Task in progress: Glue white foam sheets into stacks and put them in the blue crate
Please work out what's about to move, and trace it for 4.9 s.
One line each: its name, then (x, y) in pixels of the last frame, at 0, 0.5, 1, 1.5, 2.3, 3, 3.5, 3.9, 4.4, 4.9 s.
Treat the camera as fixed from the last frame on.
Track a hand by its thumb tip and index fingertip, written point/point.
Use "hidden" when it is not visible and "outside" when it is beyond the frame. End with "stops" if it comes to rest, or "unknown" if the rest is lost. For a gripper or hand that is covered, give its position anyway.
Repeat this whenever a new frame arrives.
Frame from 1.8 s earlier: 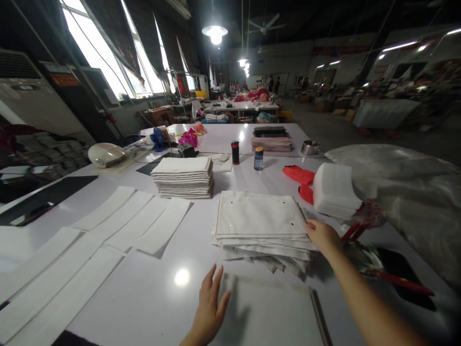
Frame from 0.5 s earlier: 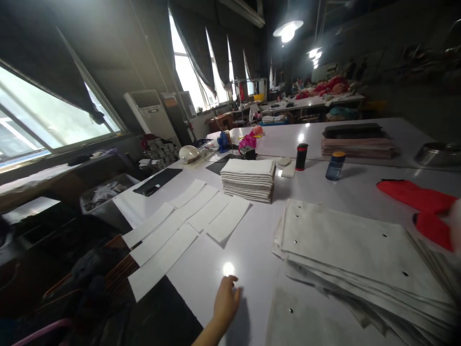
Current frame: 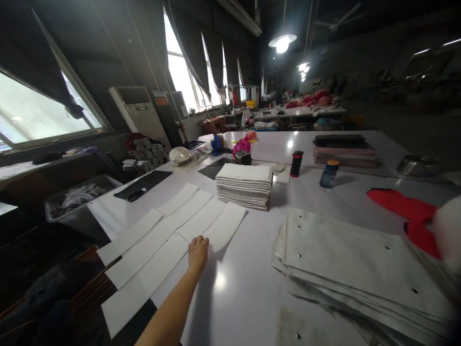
white foam sheet: (225, 226) outside outside outside outside outside outside outside outside outside
left hand: (205, 246)/(209, 244) (183, 336)/(190, 334) outside outside outside outside outside outside outside outside

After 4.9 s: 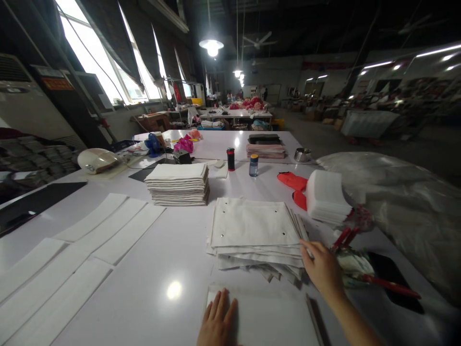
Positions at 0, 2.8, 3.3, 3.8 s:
white foam sheet: (61, 306) (7, 341) outside (264, 344)
white fabric panel with eyelets: (252, 222) hidden (249, 340) hidden
left hand: outside/(236, 302) outside outside (206, 322)/(201, 310)

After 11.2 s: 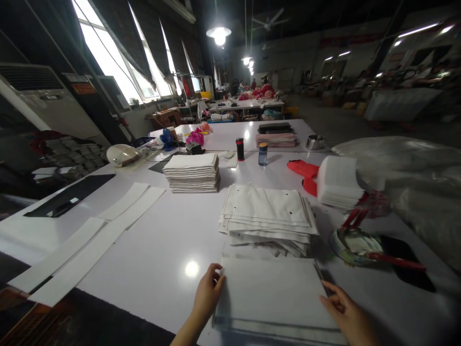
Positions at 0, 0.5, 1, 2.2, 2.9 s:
white foam sheet: (271, 292) (272, 290) (272, 293) (265, 279) (265, 279)
left hand: (222, 276)/(221, 270) (225, 275)/(223, 271) (223, 276)/(221, 271) (254, 295)/(253, 270) (251, 297)/(244, 262)
right hand: (322, 297)/(323, 285) (323, 298)/(321, 289) (322, 299)/(320, 290) (266, 292)/(263, 268) (309, 221)/(308, 222)

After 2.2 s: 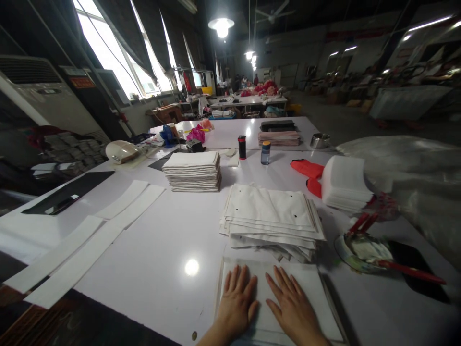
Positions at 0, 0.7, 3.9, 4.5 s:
white foam sheet: (78, 261) (78, 261) (157, 257) (277, 297)
left hand: (257, 305)/(256, 278) (254, 306)/(247, 268) (63, 311)/(70, 313) (223, 276)/(219, 273)
right hand: (269, 301)/(266, 276) (317, 228)/(316, 227) unknown

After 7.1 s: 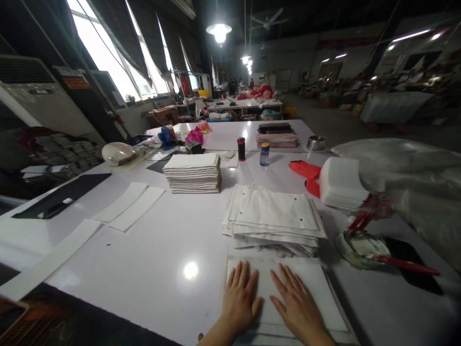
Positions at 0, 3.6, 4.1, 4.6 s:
white foam sheet: (137, 208) (144, 209) (203, 277) (284, 298)
left hand: (263, 302)/(257, 271) (94, 222)/(102, 222) (162, 267)/(169, 272) (230, 280)/(226, 271)

